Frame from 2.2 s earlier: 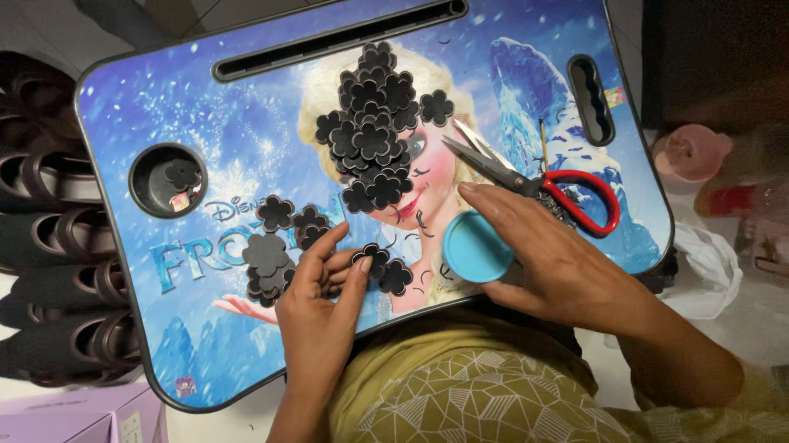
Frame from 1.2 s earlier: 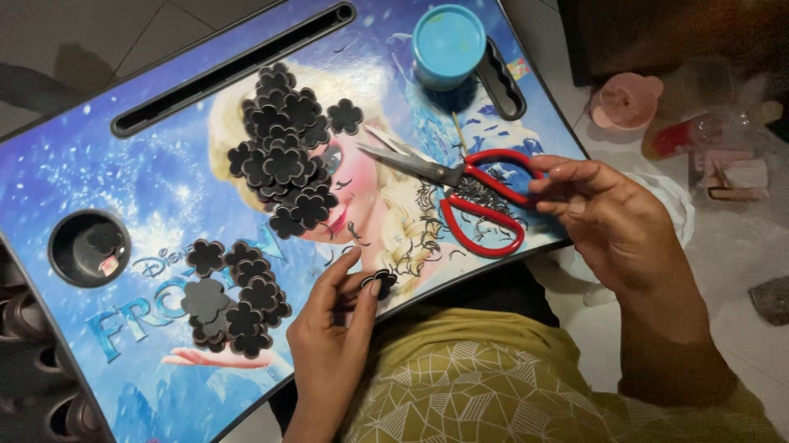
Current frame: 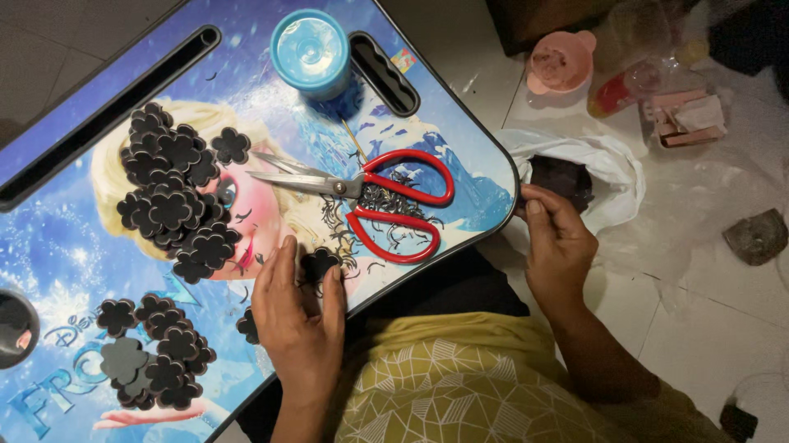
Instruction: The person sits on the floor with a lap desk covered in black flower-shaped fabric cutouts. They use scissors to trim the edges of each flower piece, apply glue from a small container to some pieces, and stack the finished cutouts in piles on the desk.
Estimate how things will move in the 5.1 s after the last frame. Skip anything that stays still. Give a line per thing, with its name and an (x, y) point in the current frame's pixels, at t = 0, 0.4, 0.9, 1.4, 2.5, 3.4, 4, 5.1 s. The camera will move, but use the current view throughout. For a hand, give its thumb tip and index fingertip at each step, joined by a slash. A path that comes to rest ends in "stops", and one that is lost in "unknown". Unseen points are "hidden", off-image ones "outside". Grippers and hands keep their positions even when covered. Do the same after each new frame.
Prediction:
red-handled scissors: (353, 190) (353, 190) (353, 190) (353, 190) (385, 169) (517, 206) (461, 167) (349, 359)
black flower cutout: (320, 265) (324, 265) (327, 267) (329, 268) (306, 275) stops
black flower cutout: (164, 373) (164, 373) (164, 373) (164, 373) (164, 373) (164, 373) (164, 373) (291, 349)
left hand: (335, 271)/(289, 241) (344, 275)/(302, 246) (345, 276)/(306, 248) (348, 276)/(314, 250) (264, 335)/(224, 320) (379, 329)/(311, 277) (301, 311)/(241, 288) (281, 358)/(269, 338)
right hand: (534, 204)/(526, 190) (541, 200)/(531, 184) (527, 233)/(532, 201) (521, 246)/(527, 217) (439, 205)/(433, 157) (533, 242)/(508, 232) (437, 200)/(447, 163) (357, 433)/(354, 358)

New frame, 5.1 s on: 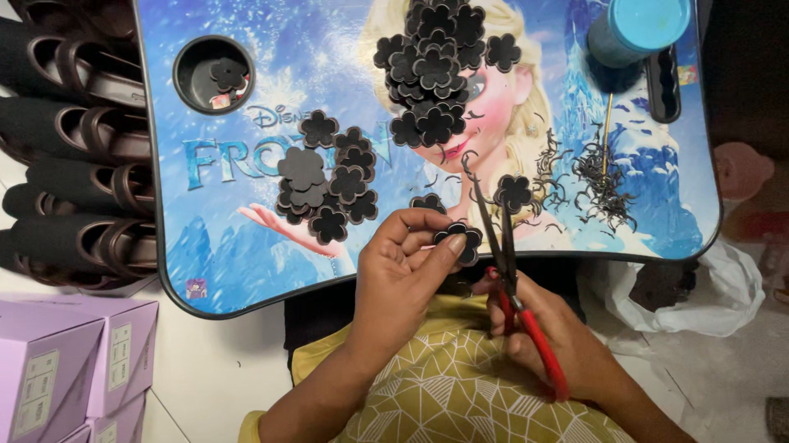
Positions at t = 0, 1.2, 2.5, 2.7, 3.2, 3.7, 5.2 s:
red-handled scissors: (509, 281) (504, 276) (505, 293) (506, 294) (517, 270) (502, 271) (525, 277)
black flower cutout: (459, 242) (468, 250) (446, 266) (444, 269) (444, 232) (468, 244) (473, 239)
left hand: (455, 243)/(447, 222) (467, 254)/(459, 229) (448, 268)/(422, 180) (447, 272)/(425, 180) (450, 237)/(439, 184) (471, 244)/(468, 218) (474, 244)/(460, 212)
right hand: (511, 341)/(479, 288) (508, 333)/(487, 296) (511, 355)/(527, 321) (514, 357)/(528, 324) (531, 321)/(494, 300) (512, 321)/(475, 291) (527, 322)/(497, 289)

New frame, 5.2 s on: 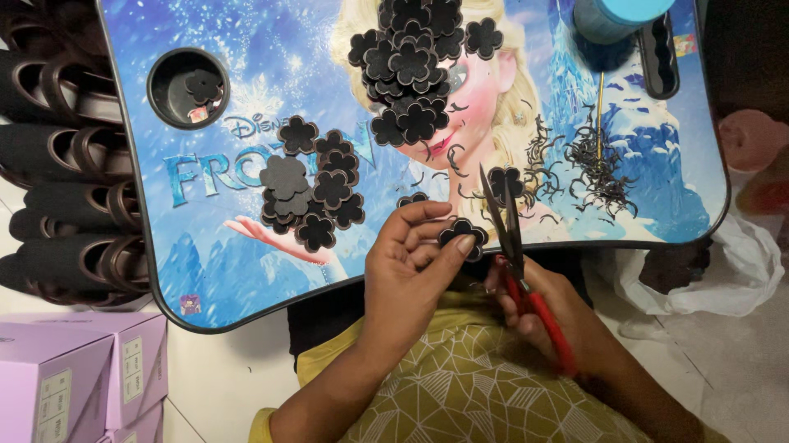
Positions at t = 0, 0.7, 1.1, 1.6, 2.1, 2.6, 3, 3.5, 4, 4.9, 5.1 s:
red-handled scissors: (518, 277) (506, 280) (504, 280) (503, 283) (501, 282) (499, 277) (501, 274) (504, 275) (505, 273) (500, 280) (499, 282)
black flower cutout: (462, 239) (470, 242) (467, 239) (465, 241) (461, 241) (467, 245) (481, 253) (482, 252) (479, 253) (461, 252) (456, 250)
left hand: (463, 245)/(447, 212) (472, 248)/(457, 214) (470, 247)/(456, 219) (466, 250)/(457, 220) (461, 249)/(452, 224) (468, 250)/(455, 220) (484, 257)/(477, 235) (487, 256)/(480, 234) (486, 256)/(480, 231) (467, 257)/(458, 226) (461, 255)/(450, 225)
right hand: (521, 324)/(494, 288) (507, 334)/(486, 290) (508, 337)/(487, 295) (508, 341)/(500, 304) (505, 339)/(508, 309) (510, 325)/(484, 298) (517, 326)/(471, 285) (514, 323)/(472, 275) (518, 324)/(483, 286) (507, 332)/(504, 310) (509, 336)/(510, 315)

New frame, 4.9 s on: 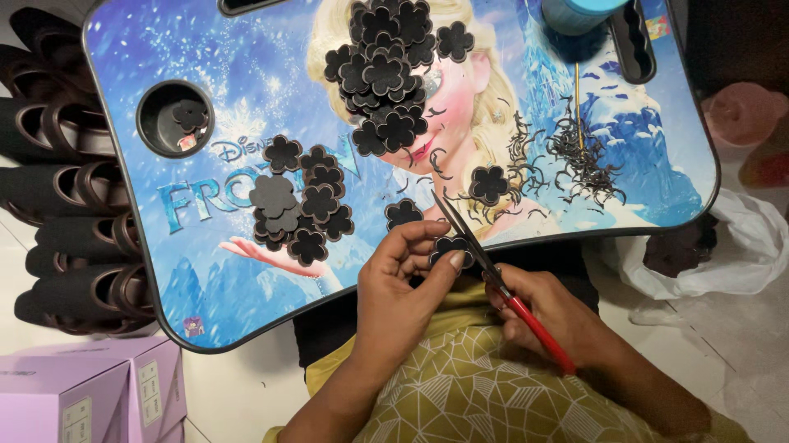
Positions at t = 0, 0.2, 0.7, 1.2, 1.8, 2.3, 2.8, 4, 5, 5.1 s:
black flower cutout: (451, 253) (446, 252) (439, 249) (450, 257) (444, 253) (440, 248) (437, 251) (438, 238) (441, 239) (443, 241)
left hand: (457, 258)/(446, 228) (451, 257)/(438, 227) (446, 256)/(421, 216) (460, 266)/(436, 219) (451, 263)/(428, 216) (441, 256)/(418, 218) (439, 259)/(416, 218) (441, 247)/(427, 216) (443, 245)/(428, 221) (447, 247)/(433, 224)
right hand: (503, 332)/(504, 308) (506, 336)/(510, 313) (502, 336)/(502, 312) (501, 334)/(492, 300) (505, 338)/(502, 304) (503, 342)/(515, 307) (492, 339)/(506, 311) (499, 318)/(473, 294) (487, 319)/(469, 295) (487, 320)/(469, 295)

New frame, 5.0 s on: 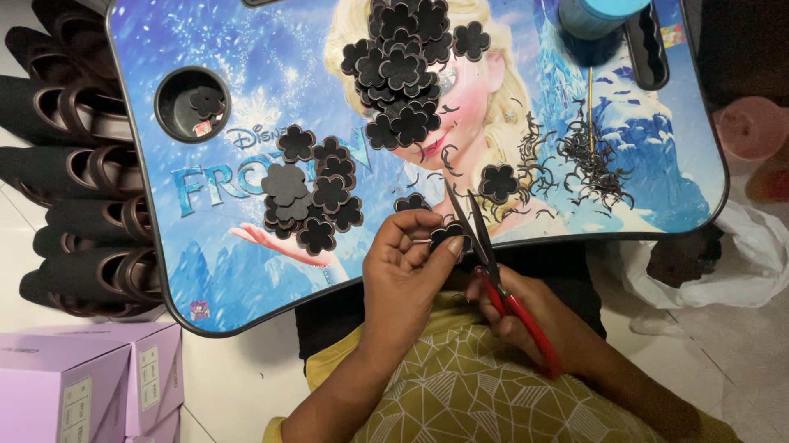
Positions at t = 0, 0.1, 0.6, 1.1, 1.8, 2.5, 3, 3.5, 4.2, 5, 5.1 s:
black flower cutout: (451, 239) (453, 241) (459, 249) (461, 251) (459, 247) (460, 250) (474, 254) (477, 258) (472, 257) (461, 260) (460, 260)
left hand: (453, 245)/(439, 220) (457, 247)/(444, 224) (462, 253)/(453, 225) (460, 255)/(448, 228) (454, 251)/(442, 226) (456, 254)/(445, 233) (477, 259)/(469, 239) (480, 264)/(472, 245) (473, 262)/(470, 239) (460, 260)/(457, 241) (460, 260)/(457, 241)
right hand: (496, 323)/(476, 298) (495, 324)/(476, 297) (492, 330)/(486, 298) (489, 333)/(483, 296) (488, 335)/(481, 297) (504, 337)/(500, 309) (509, 323)/(469, 283) (514, 323)/(474, 289) (513, 327)/(485, 295) (518, 337)/(515, 317) (516, 336)/(516, 319)

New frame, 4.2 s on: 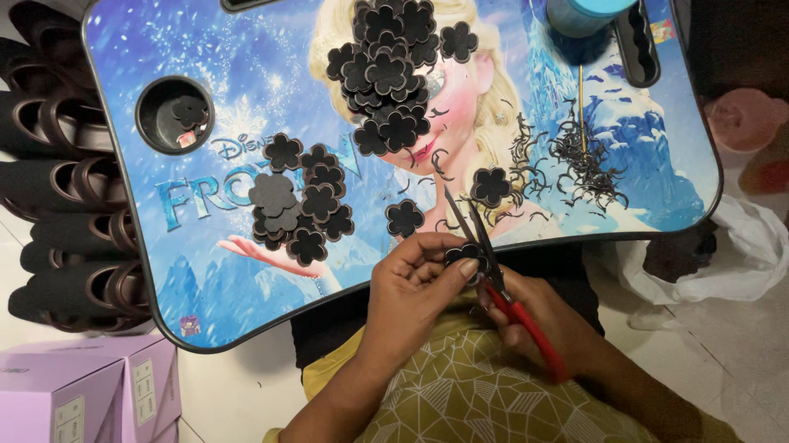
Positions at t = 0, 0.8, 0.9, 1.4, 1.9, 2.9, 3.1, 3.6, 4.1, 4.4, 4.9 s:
red-handled scissors: (496, 281) (498, 289) (499, 289) (501, 292) (501, 293) (497, 283) (506, 273) (507, 244) (500, 242) stops
black flower cutout: (466, 262) (455, 266) (454, 266) (446, 264) (438, 261) (462, 262) (442, 231) (393, 186) (392, 175) (394, 178) (406, 192)
left hand: (467, 267)/(464, 244) (454, 265)/(450, 246) (454, 265)/(450, 246) (444, 262)/(437, 243) (434, 256)/(425, 236) (454, 259)/(448, 240) (436, 241)/(423, 214) (369, 195)/(377, 177) (348, 188)/(374, 167) (350, 190)/(375, 171) (400, 201)/(387, 173)
right hand: (510, 334)/(481, 299) (514, 343)/(511, 321) (513, 342)/(513, 322) (512, 348)/(524, 325) (510, 357)/(529, 328) (511, 337)/(477, 301) (524, 320)/(485, 293) (522, 277)/(484, 272) (515, 276)/(478, 272) stops

